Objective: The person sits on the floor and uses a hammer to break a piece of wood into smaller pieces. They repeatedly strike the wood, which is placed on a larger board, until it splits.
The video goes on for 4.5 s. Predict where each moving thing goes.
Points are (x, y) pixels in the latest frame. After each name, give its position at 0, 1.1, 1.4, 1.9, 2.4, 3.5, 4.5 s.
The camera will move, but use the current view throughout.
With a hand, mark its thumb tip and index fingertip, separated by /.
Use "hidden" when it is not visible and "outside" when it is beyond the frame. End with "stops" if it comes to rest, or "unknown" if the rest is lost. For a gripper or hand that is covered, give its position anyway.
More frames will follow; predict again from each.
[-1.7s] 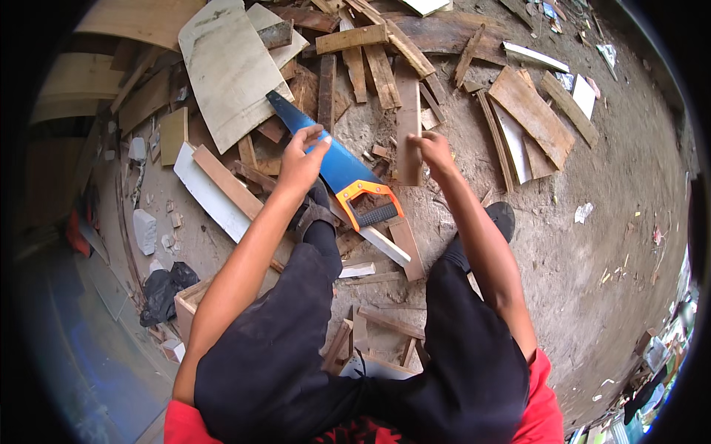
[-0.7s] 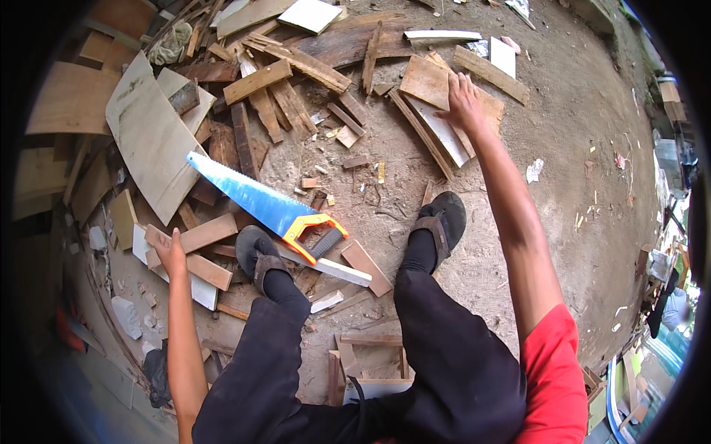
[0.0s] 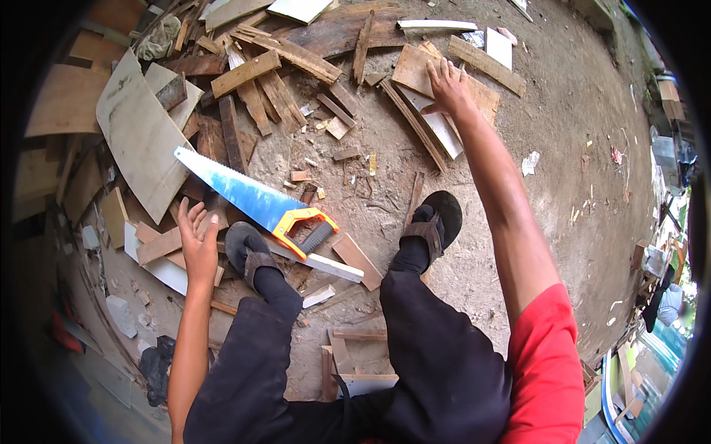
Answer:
wide reddish-brown board: (444, 85) (409, 105) (317, 192) (282, 212) (261, 219) (196, 130) (196, 130)
light yellowish plank: (430, 51) (430, 51) (430, 51) (453, 72) (443, 76) (277, 187) (271, 208)
large white rectangular panel: (438, 125) (438, 125) (438, 125) (438, 125) (438, 125) (438, 125) (416, 108)
brown square board: (461, 135) (461, 135) (461, 135) (461, 135) (461, 135) (461, 135) (446, 159)
narrow brown wood strip: (414, 124) (414, 124) (414, 124) (414, 124) (414, 124) (414, 124) (403, 134)
left hand: (213, 217)/(188, 197) (250, 218)/(243, 197) (254, 197)/(271, 188) (268, 213)/(262, 197) (224, 202)/(257, 198) (277, 191)/(291, 186) (269, 208)/(276, 207)
right hand: (426, 114)/(429, 61) (402, 123)/(408, 71) (337, 138)/(304, 158) (456, 97)/(483, 87) (465, 102)/(470, 96) (325, 200)/(322, 202) (427, 117)/(448, 112)

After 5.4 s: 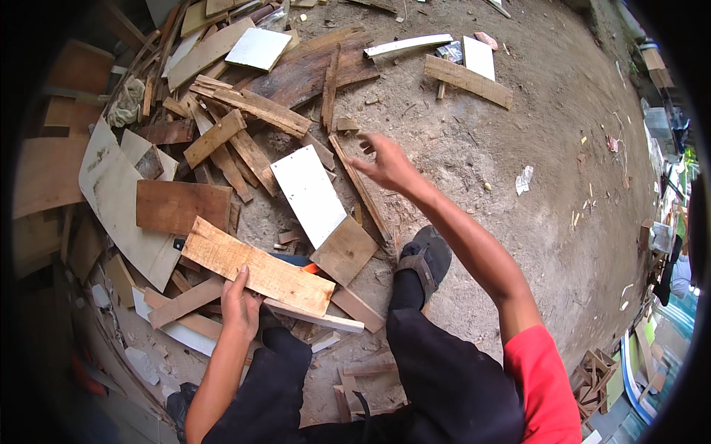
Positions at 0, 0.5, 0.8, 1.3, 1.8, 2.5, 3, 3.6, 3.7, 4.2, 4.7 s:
light yellowish plank: (258, 268) (261, 242) (275, 209) (259, 207) (250, 206) (232, 229) (240, 237) (233, 258) (233, 260) (237, 280) (221, 331)
weathered gray-brown plank: (469, 81) (467, 81) (467, 85) (475, 59) (466, 30) (391, 51) (395, 72) (396, 155) (392, 164) (387, 174) (398, 166)
small white panel: (479, 58) (479, 58) (479, 58) (484, 57) (457, 52) (401, 76) (399, 100) (367, 164) (362, 170) (358, 175) (361, 164)
long white strip: (408, 46) (408, 46) (408, 46) (408, 46) (408, 46) (442, 43) (459, 79) (437, 164) (435, 179) (432, 198) (442, 207)
short wooden stick: (441, 90) (441, 90) (441, 90) (441, 90) (441, 90) (421, 110) (418, 133) hidden hidden hidden hidden
left hand: (243, 266)/(250, 259) (240, 257)/(245, 249) (250, 237)/(255, 228) (235, 238)/(240, 231) (225, 235)/(229, 228) (215, 253)/(220, 248) (223, 256)/(229, 248) (223, 265)/(231, 254) (224, 266)/(233, 256) (229, 273)/(237, 259) (215, 305)/(222, 287)
right hand: (348, 161)/(360, 138) (474, 96)/(474, 69) (459, 98)/(465, 68) (465, 74)/(497, 72) (463, 54)/(484, 43) (403, 81)/(404, 48) (405, 105)/(412, 77) (381, 168)/(394, 149) (377, 175)/(392, 156) (374, 183)/(397, 158) (385, 174)/(403, 145)

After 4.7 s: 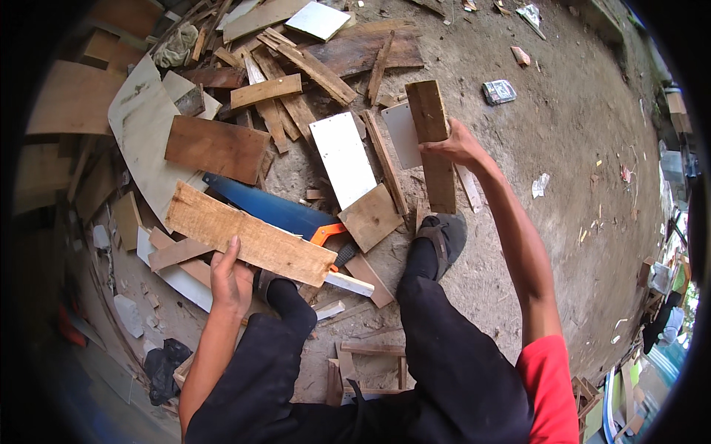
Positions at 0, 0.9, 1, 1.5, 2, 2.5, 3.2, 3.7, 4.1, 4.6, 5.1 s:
light yellowish plank: (250, 235) (127, 392) (164, 430) (147, 426) outside (208, 435) (234, 416) (215, 387) (213, 391) (187, 427) (181, 417)
weathered gray-brown plank: (432, 145) (291, 374) (291, 374) hidden hidden hidden hidden hidden hidden hidden hidden
long white strip: (469, 186) (343, 234) hidden hidden hidden hidden hidden hidden hidden hidden hidden
wooden-handled claw hammer: hidden hidden hidden hidden (250, 275) (250, 275) (250, 275) (250, 275) (242, 287) (200, 324) (232, 325)
left hand: (233, 236)/(242, 223) (89, 403)/(83, 367) (131, 443)/(123, 411) outside/(116, 412) unknown
right hand: (420, 148)/(439, 129) (348, 74)/(381, 3) unknown

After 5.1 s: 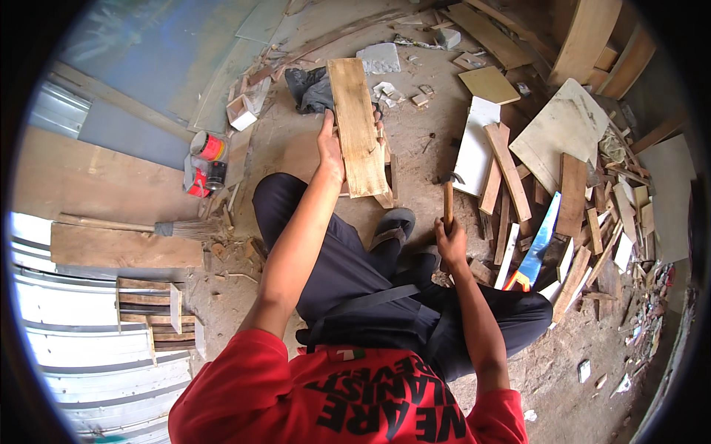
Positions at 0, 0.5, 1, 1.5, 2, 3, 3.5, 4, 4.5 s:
light yellowish plank: (358, 128) (356, 161) (363, 170) (364, 177) (377, 177) (377, 179) (378, 177) (367, 143) (392, 181)
wooden-handled claw hammer: (449, 203) (468, 193) (458, 201) (449, 194) (417, 187) (414, 190) (409, 188) (422, 206) (390, 237)
left hand: (328, 110)/(371, 107) (364, 160)/(370, 158) (379, 183)/(365, 150) (382, 189)/(368, 160) (397, 193)/(383, 161) (394, 194)/(383, 164) (395, 191)/(384, 163) (356, 137)/(372, 143) (364, 187)/(376, 192)
right hand: (437, 217)/(444, 221) (453, 206)/(457, 215) (445, 213)/(452, 222) (438, 210)/(443, 219) (412, 209)/(418, 212) (409, 211)/(417, 210) (406, 209)/(413, 207) (416, 234)/(425, 209) (405, 262)/(401, 231)

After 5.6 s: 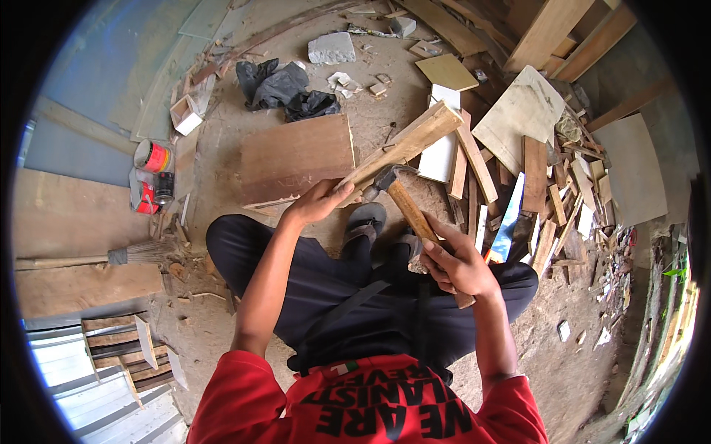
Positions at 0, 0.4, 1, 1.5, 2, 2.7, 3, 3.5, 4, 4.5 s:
light yellowish plank: (398, 150) (388, 158) (326, 146) (331, 154) (331, 154) (337, 152) (331, 156) (325, 154) (326, 152) (334, 155)
wooden-handled claw hammer: (411, 211) (429, 176) (411, 201) (387, 216) (398, 206) (420, 206) (414, 211) (419, 215) (414, 212) (417, 217)
left hand: (355, 188)/(357, 185) (362, 180)/(373, 192) (319, 171)/(296, 149) (371, 188)/(367, 184) (379, 183)/(375, 183) (343, 136)/(329, 124) (362, 166)/(355, 146) (354, 146)/(353, 140) (349, 142)/(346, 139) (310, 82)/(296, 90)
right hand: (427, 245)/(423, 217) (425, 207)/(435, 183) (410, 227)/(420, 205) (397, 242)/(401, 216) (406, 238)/(410, 216) (415, 226)/(423, 217) (410, 228)/(417, 226) (415, 231)/(421, 229) (410, 230)/(417, 229) (409, 233)/(417, 233)

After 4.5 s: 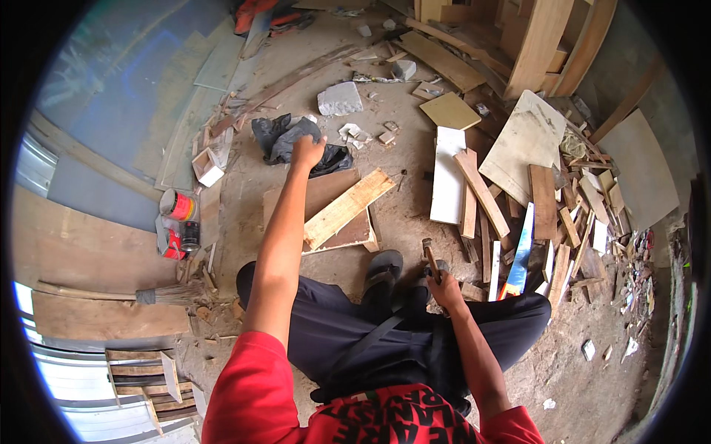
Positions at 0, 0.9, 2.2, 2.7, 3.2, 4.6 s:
light yellowish plank: (348, 208) (325, 197) (371, 210) (373, 203) (377, 202) (362, 195)
wooden-handled claw hammer: (431, 261) (424, 253) (413, 249) (392, 242) (397, 233) (422, 249)
left hand: (320, 139)/(308, 147) (305, 194)/(329, 178) (367, 192)/(351, 180) (368, 184)/(355, 174) (368, 184)/(356, 175) (364, 188)/(361, 173)
right hand: (423, 277)/(432, 276) (422, 274)/(429, 267) (410, 271)/(415, 264) (394, 264)/(399, 257) (398, 254)/(401, 255) (418, 267)/(416, 275)

